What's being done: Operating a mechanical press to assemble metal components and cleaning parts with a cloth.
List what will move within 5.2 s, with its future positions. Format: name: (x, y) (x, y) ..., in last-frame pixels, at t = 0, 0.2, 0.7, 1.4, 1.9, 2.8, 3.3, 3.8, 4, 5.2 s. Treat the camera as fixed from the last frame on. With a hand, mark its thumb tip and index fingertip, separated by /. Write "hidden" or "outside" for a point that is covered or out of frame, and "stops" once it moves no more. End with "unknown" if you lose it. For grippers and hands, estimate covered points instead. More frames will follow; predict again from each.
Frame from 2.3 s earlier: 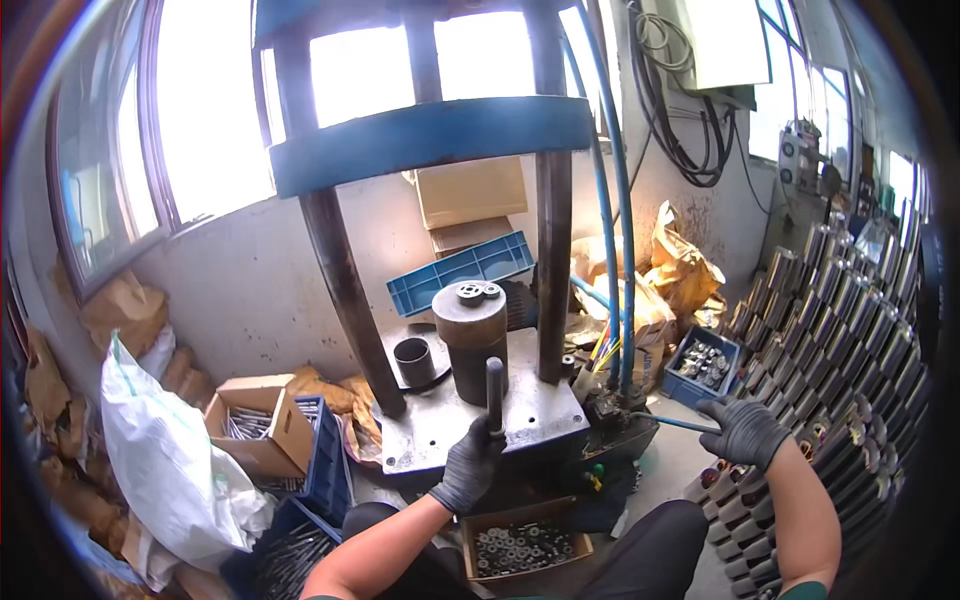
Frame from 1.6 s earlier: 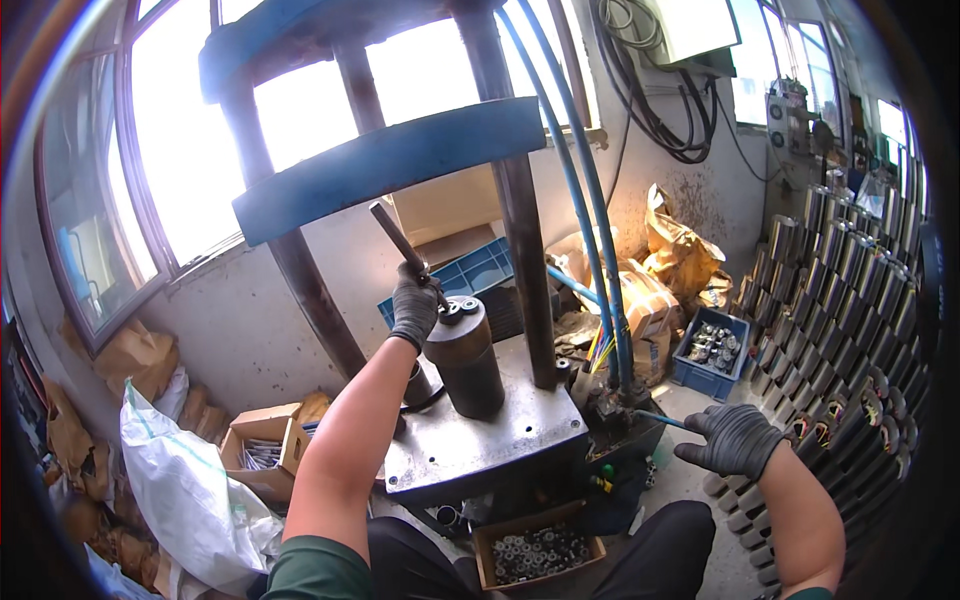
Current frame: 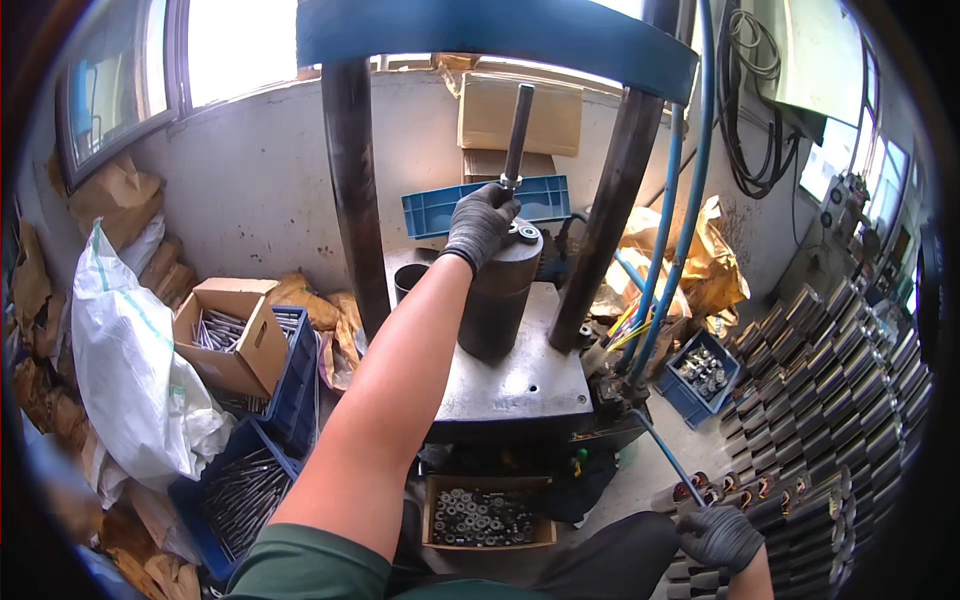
dark metal sleeve tube: (519, 132) (515, 131) (513, 133) (513, 135) (513, 142) (512, 145) (514, 146) (513, 147) stops
blue press lever with ball knob: (670, 456) (668, 459) (669, 459) (677, 458) (686, 430) (674, 458) stops
left hand: (516, 203)/(509, 193) (520, 202)/(512, 194) (523, 203)/(516, 195) (525, 204)/(517, 191) (535, 199)/(514, 195) (511, 179)/(519, 187) (505, 184)/(514, 190) stops
right hand: (681, 541)/(685, 532) (680, 546)/(683, 541) (682, 537)/(689, 535) (697, 529)/(698, 526) (734, 431)/(739, 409) (687, 533)/(690, 525) (696, 522)/(694, 514) stops

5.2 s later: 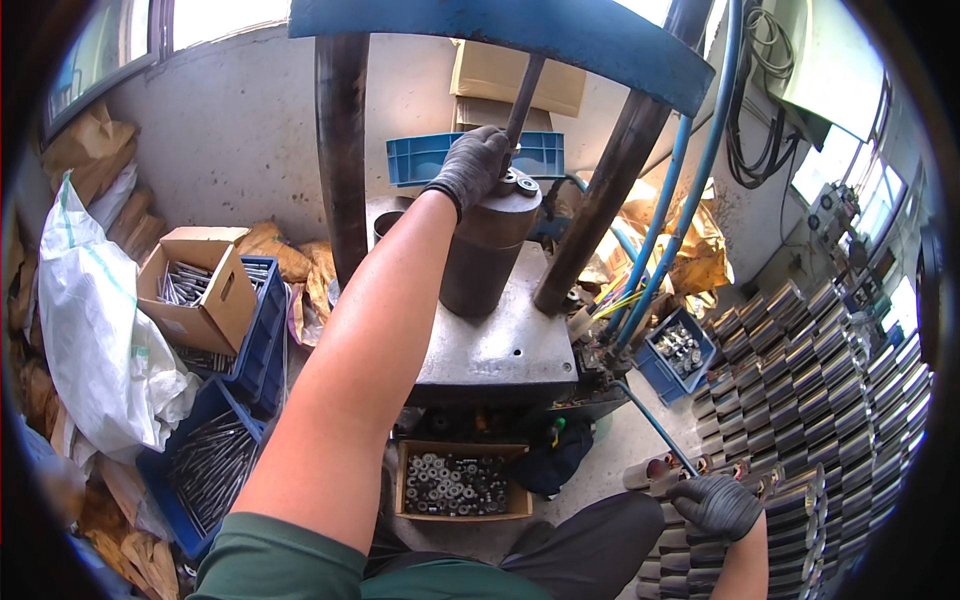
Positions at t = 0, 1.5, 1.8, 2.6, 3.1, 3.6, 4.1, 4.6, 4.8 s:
dark metal sleeve tube: (525, 97) (528, 90) (592, 113) (592, 113) (592, 113) (592, 113) (592, 113) (535, 92) (518, 91)
blue press lever with ball knob: (660, 430) (689, 354) (697, 356) (684, 408) (694, 417) (704, 426) stops
small metal bearing ring: hidden hidden hidden hidden hidden hidden (500, 450) (521, 428) (531, 382)
left hand: (503, 138)/(510, 148) (494, 138)/(492, 120) (544, 379)/(561, 368) (523, 497)/(532, 489) (534, 501)/(542, 494) (488, 442)/(492, 424) (498, 439)/(500, 412) (499, 145)/(487, 139) (509, 144)/(496, 149)
right hand: (678, 505)/(675, 494) (739, 270)/(739, 272) (732, 285)/(737, 271) (706, 383)/(717, 383) (682, 388)/(690, 389) (604, 440)/(619, 414) (499, 462)/(505, 440) (515, 439)/(524, 424) (526, 396)/(533, 379)

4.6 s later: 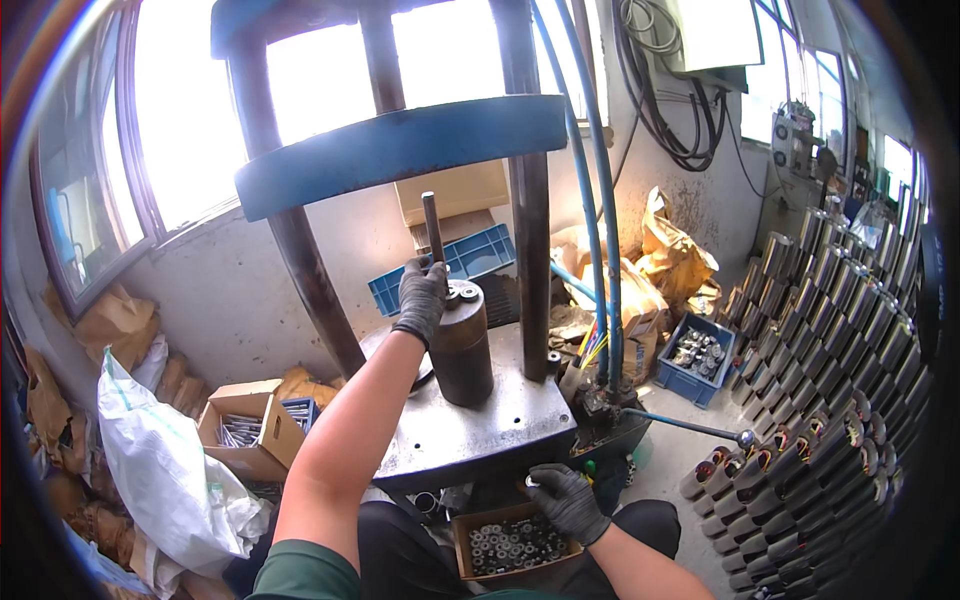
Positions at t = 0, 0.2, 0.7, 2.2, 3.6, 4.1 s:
dark metal sleeve tube: (432, 226) (423, 229) (430, 228) (365, 390) (426, 209) (447, 200)
metal rotor with shaft: (442, 280) (439, 280) (450, 283) (430, 419) (452, 269) (456, 265)
blue press lever with ball knob: (687, 424) (687, 424) (687, 424) (687, 424) (687, 424) (667, 427)
small metal bearing ring: (531, 480) (522, 441) hidden hidden hidden hidden
left hand: (439, 264)/(430, 261) (447, 259)/(442, 264) (456, 264)/(448, 264) (408, 404)/(414, 396) (457, 241)/(451, 243) (469, 236)/(461, 240)
right hand: (528, 490)/(533, 476) (521, 454)/(524, 438) (467, 293)/(469, 284) (464, 287)/(465, 279) (462, 296)/(469, 276) (592, 438)/(596, 416)

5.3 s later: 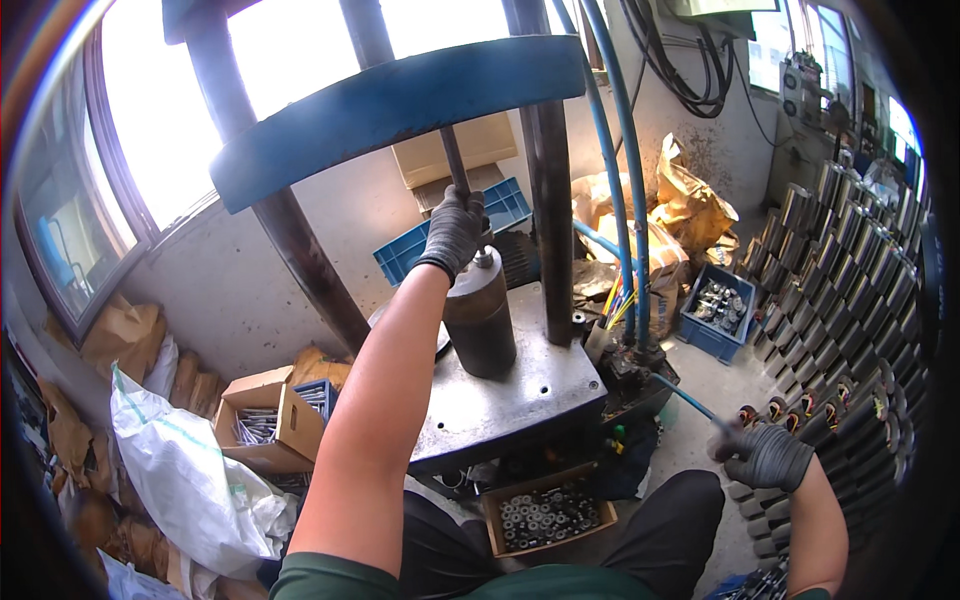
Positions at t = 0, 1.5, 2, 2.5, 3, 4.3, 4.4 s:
dark metal sleeve tube: (453, 162) (465, 161) (465, 159) (466, 157) (466, 158) (467, 142) (467, 144)
right hand: (728, 468)/(725, 459) (726, 478)/(724, 469) (726, 465)/(723, 455) (729, 472)/(725, 464) (730, 472)/(725, 464) (741, 448)/(732, 441) (742, 449)/(732, 441)

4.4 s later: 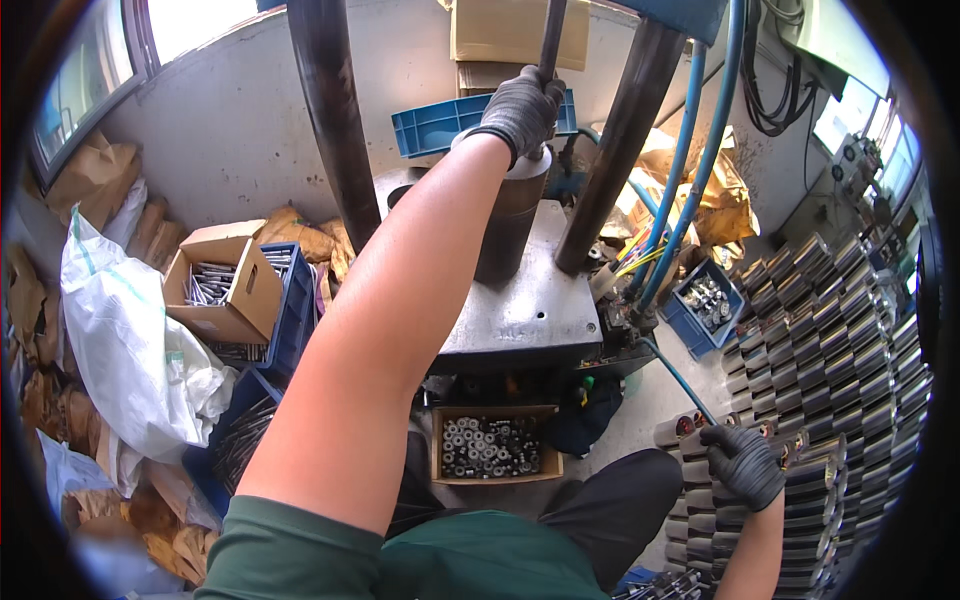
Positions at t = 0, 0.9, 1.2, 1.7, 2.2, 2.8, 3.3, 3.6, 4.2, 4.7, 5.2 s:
dark metal sleeve tube: (552, 34) (599, 73) (530, 244) (533, 286) stops
metal rotor with shaft: (542, 117) (551, 156) (573, 360) (548, 341) (547, 423) (675, 485) outside outside hidden hidden hidden
blue press lever with ball knob: (682, 385) (713, 320) (714, 337) (707, 386) stops
dark cloth: (583, 415) (583, 415) (583, 415) (583, 415) (583, 415) (583, 415) (583, 415) (583, 415) (583, 415) (587, 415) (533, 365)
left hand: (560, 84)/(545, 87) (587, 123)/(575, 105) (565, 300)/(578, 322) (541, 299)/(562, 314) (559, 422)/(560, 423) (518, 416)/(530, 412) (499, 436)/(506, 427) (492, 436)/(500, 425) (508, 469)/(521, 451) (491, 457)/(499, 445) (494, 474)/(507, 465)
right hand: (712, 450)/(705, 439) (766, 240)/(767, 237) (771, 275)/(771, 274) (746, 429)/(732, 415) (570, 412)/(546, 406) (669, 491)/(660, 482) outside outside (719, 551)/(725, 539) (568, 443)/(579, 430) (572, 341)/(582, 311)

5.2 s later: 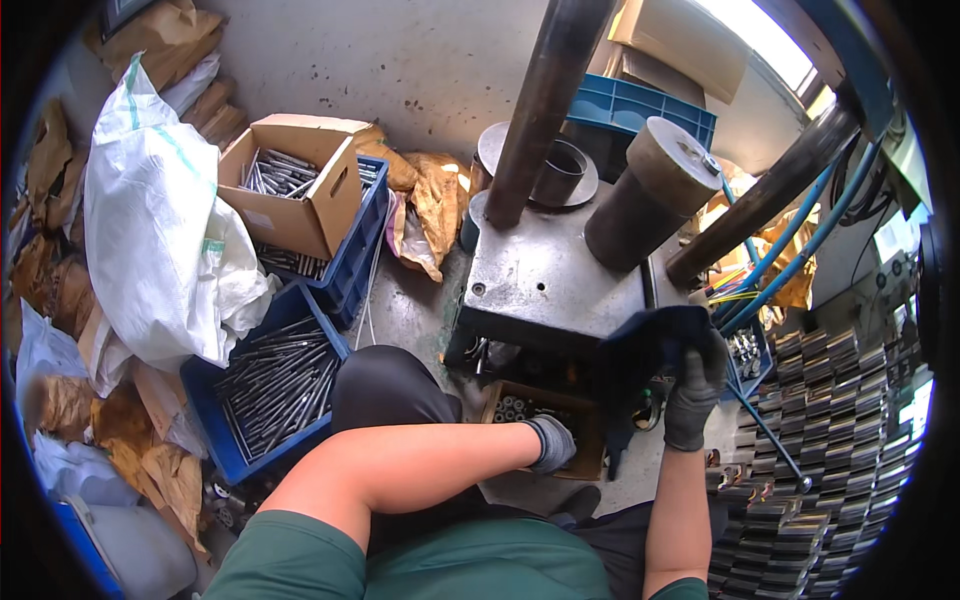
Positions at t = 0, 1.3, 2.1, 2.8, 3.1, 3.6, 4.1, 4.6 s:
dark cloth: (648, 364) (535, 310) (455, 354) (632, 431) (608, 435) (608, 456) (608, 456) hidden
left hand: (540, 462)/(552, 456) (531, 452)/(545, 443) (541, 447)/(561, 431) (525, 443)/(544, 432) (596, 398)/(606, 369) (226, 459)/(219, 450) (220, 509)/(216, 508) (215, 509)/(227, 509)
right hand: (688, 352)/(699, 326) (571, 263)/(586, 225) (509, 320)/(494, 310) (659, 417)/(657, 402) (621, 433)/(619, 419) (671, 402)/(663, 390) (681, 413)/(676, 407) (678, 417)/(674, 411)

